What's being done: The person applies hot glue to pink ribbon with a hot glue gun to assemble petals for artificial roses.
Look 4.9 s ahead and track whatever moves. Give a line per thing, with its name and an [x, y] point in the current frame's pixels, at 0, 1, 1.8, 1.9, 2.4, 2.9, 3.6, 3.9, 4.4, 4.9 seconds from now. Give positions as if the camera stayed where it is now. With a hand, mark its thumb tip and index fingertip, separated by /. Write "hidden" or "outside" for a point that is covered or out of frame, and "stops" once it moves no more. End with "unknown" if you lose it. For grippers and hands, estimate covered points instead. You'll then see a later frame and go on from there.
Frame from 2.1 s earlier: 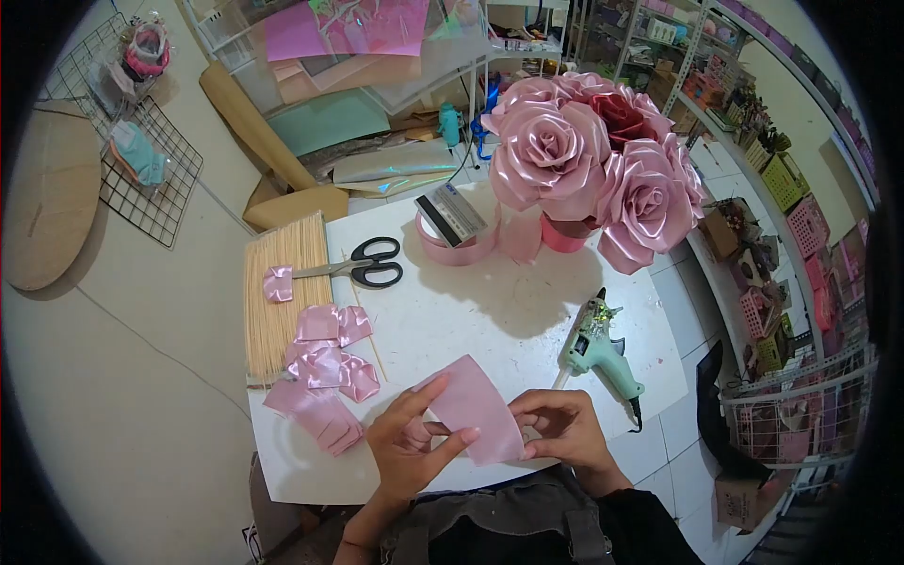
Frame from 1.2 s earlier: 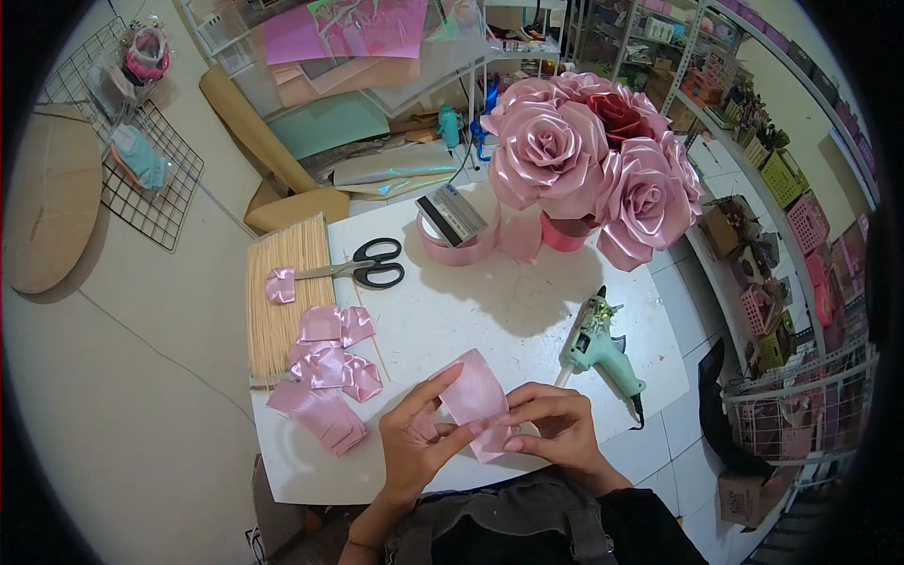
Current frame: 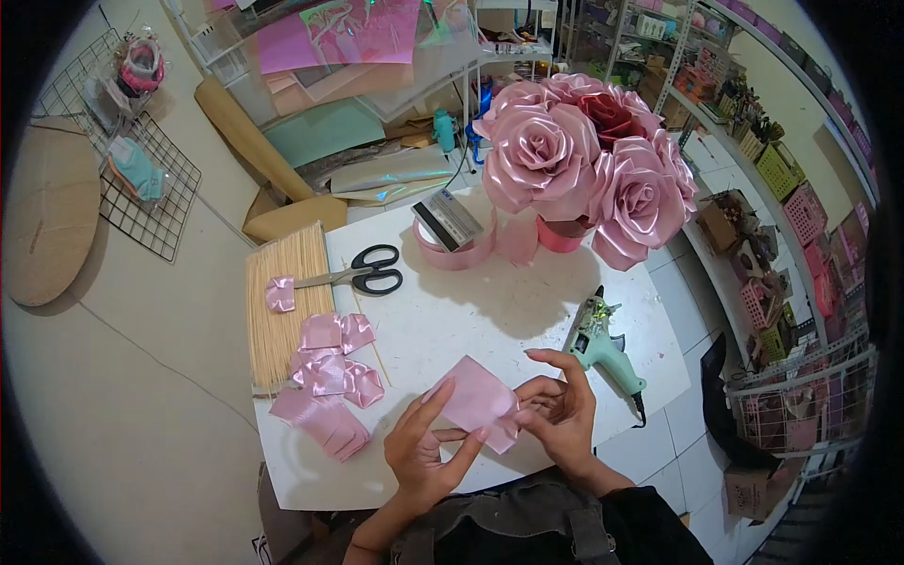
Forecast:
pink satin ribbon piece: [477, 401] [492, 410] [476, 430] [474, 432] [470, 434] [475, 436] [500, 388] [486, 398] [450, 388] [461, 395]
left hand: [481, 427]/[451, 380] [486, 433]/[468, 377] [467, 418]/[461, 381] [465, 417]/[462, 383] [463, 413]/[465, 392] [475, 434]/[474, 385] [491, 442]/[482, 392] [467, 414]/[469, 404] [416, 398]/[415, 378] [434, 398]/[421, 388]
right hand: [511, 419]/[530, 355] [542, 396]/[528, 350] [503, 415]/[493, 400] [502, 417]/[489, 403] [494, 418]/[498, 373] [492, 416]/[489, 375] [525, 377]/[541, 334] [516, 392]/[528, 349] [590, 384]/[606, 332] [607, 382]/[616, 345]

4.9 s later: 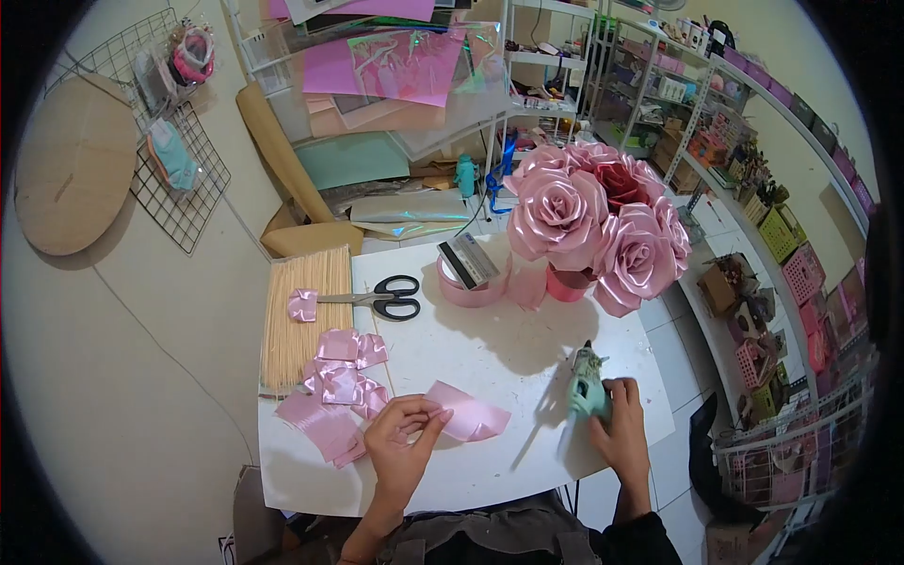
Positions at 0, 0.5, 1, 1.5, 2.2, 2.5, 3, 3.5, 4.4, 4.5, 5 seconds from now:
pink satin ribbon piece: [466, 414] [467, 424] [470, 428] [477, 432] [472, 426] [478, 431] [479, 444] [479, 455] stops
mint green hot glue gun: [588, 390] [531, 446] [526, 449] [552, 433] [548, 448] [582, 408] [579, 395] [587, 398] stops
left hand: [441, 414]/[431, 403] [448, 424]/[459, 401] [451, 427]/[465, 403] [452, 428]/[462, 404] [451, 425]/[456, 403] [448, 429]/[454, 403] [461, 432]/[457, 400] [464, 439]/[475, 426] [470, 437]/[468, 426] stops
right hand: [596, 418]/[607, 385] [513, 472]/[526, 447] [507, 475]/[526, 456] [533, 457]/[550, 440] [537, 470]/[552, 458] [569, 426]/[586, 411] [581, 423]/[587, 390] [485, 435]/[485, 425] [484, 440]/[486, 409] [483, 440]/[486, 406] [480, 441]/[482, 398]

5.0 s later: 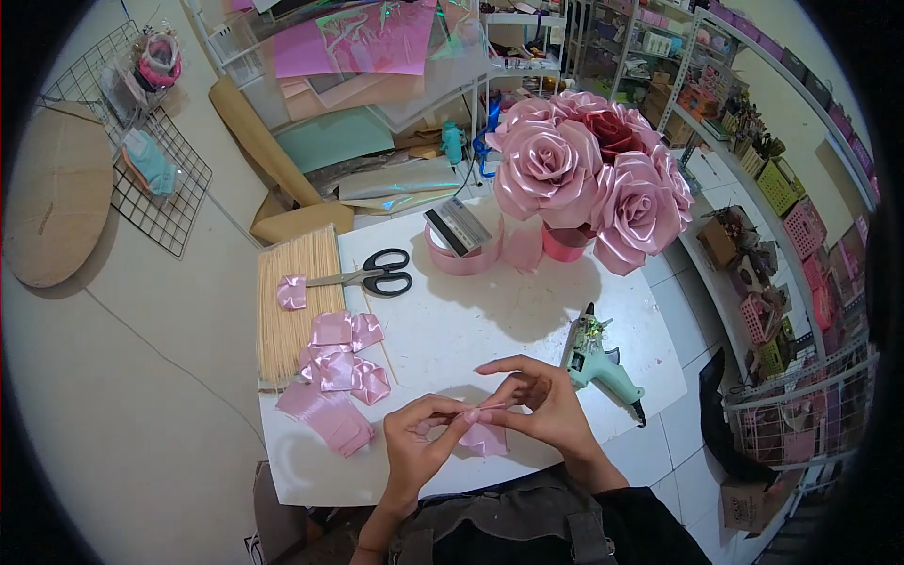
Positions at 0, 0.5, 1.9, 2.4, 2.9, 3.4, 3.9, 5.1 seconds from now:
pink satin ribbon piece: [483, 432] [457, 404] [473, 429] [478, 418] [478, 427] [461, 408] [462, 408] [322, 316]
left hand: [470, 414]/[469, 404] [420, 394]/[413, 394] [462, 408]/[470, 395] [467, 404]/[472, 395] [461, 408]/[464, 408] [437, 400]/[438, 400] [438, 407]/[403, 376] [301, 404]/[287, 390]
right hand: [484, 419]/[482, 372] [477, 457]/[473, 379] [490, 425]/[476, 409] [481, 413]/[487, 385] [482, 414]/[488, 377] [474, 437]/[486, 357] [457, 438]/[460, 372] [609, 388]/[614, 345]

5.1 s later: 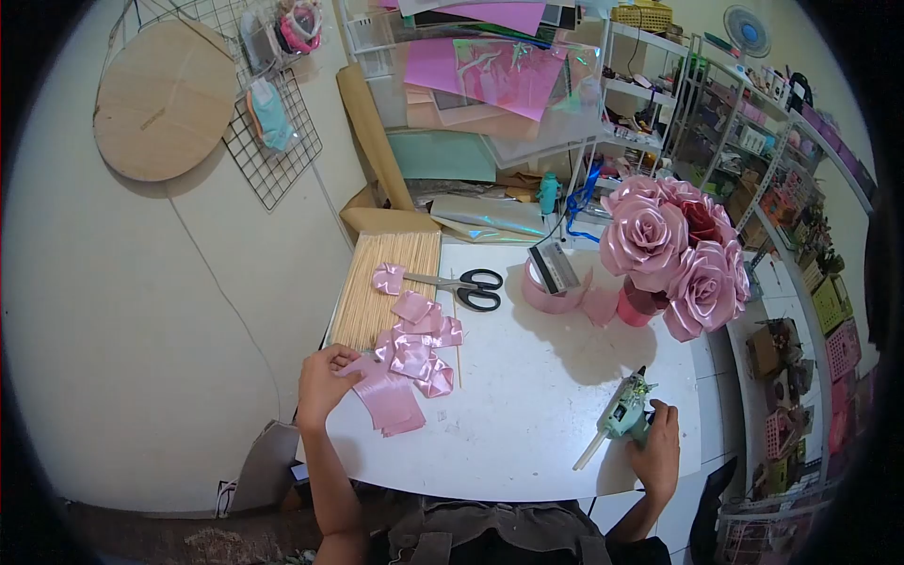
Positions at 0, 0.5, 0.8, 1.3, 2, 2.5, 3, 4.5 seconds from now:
mint green hot glue gun: [627, 410] [654, 416] [621, 426] [618, 429] [571, 441] [583, 435] [585, 453] [640, 395]
pink satin ribbon piece: [370, 381] [398, 372] [553, 450] [520, 397] [520, 416] [522, 421] [513, 400] [536, 430]
left hand: [363, 377]/[354, 361] [380, 371]/[362, 346] [542, 442]/[537, 386] [505, 386]/[480, 358] [514, 404]/[499, 367] [515, 408]/[501, 373] [493, 387]/[473, 360] [522, 408]/[525, 401]
right hand: [638, 443]/[654, 406] [638, 451]/[655, 419] [565, 459]/[579, 431] [585, 440]/[586, 421] [543, 461]/[564, 447] [553, 454]/[571, 443] [558, 475]/[581, 465] [563, 431]/[572, 397]

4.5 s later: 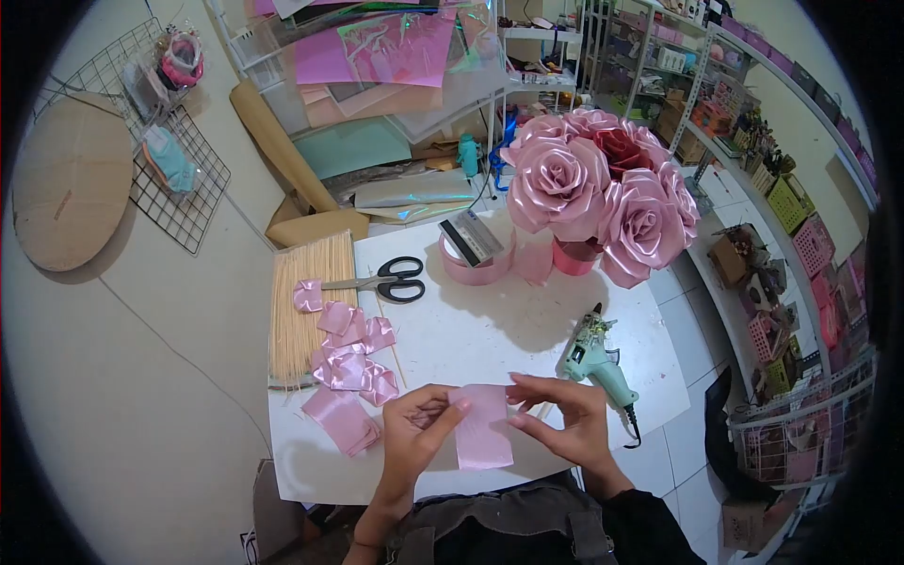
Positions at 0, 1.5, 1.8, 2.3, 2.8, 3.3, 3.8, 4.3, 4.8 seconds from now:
pink satin ribbon piece: [482, 425] [494, 449] [490, 449] [457, 419] [505, 406] [503, 411] [470, 425] [467, 427] [482, 427]
left hand: [462, 403]/[465, 395] [483, 424]/[471, 378] [482, 424]/[465, 375] [424, 396]/[397, 388] [472, 420]/[470, 395] [481, 430]/[479, 406] [471, 416]/[466, 380] [467, 416]/[462, 382] [476, 419]/[470, 384]
right hand: [514, 419]/[513, 381] [497, 424]/[503, 363] [495, 422]/[502, 362] [480, 454]/[494, 370] [528, 403]/[545, 349] [531, 401]/[534, 371] [512, 420]/[499, 402] [508, 427]/[495, 402] [504, 416]/[554, 330]

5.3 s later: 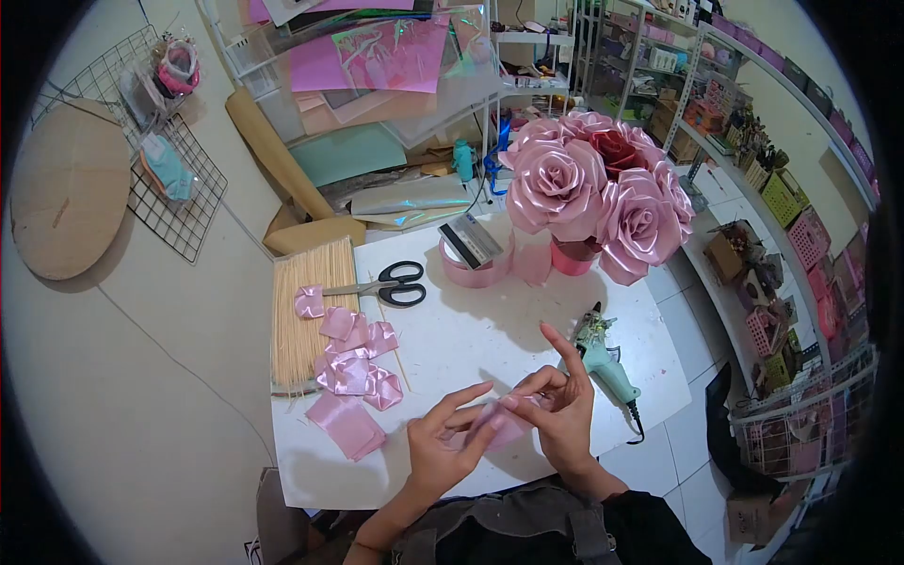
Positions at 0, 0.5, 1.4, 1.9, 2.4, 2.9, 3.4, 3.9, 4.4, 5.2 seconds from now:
pink satin ribbon piece: [500, 424] [488, 430] [515, 455] [512, 443] [519, 432] [519, 435] [521, 431] [524, 437] [523, 433] [535, 438]
left hand: [493, 419]/[486, 388] [480, 409]/[480, 389] [496, 430]/[486, 395] [493, 425]/[480, 389] [490, 422]/[481, 409] [488, 421]/[489, 410] [481, 419]/[482, 408] [489, 424]/[490, 413] [481, 426]/[480, 415] [494, 437]/[500, 426]
right hand: [507, 403]/[547, 330] [515, 413]/[549, 332] [519, 419]/[548, 323] [513, 431]/[529, 340] [514, 423]/[530, 339] [512, 425]/[524, 341] [517, 420]/[531, 336] [517, 427]/[522, 346] [518, 423]/[525, 341] [522, 431]/[532, 342]

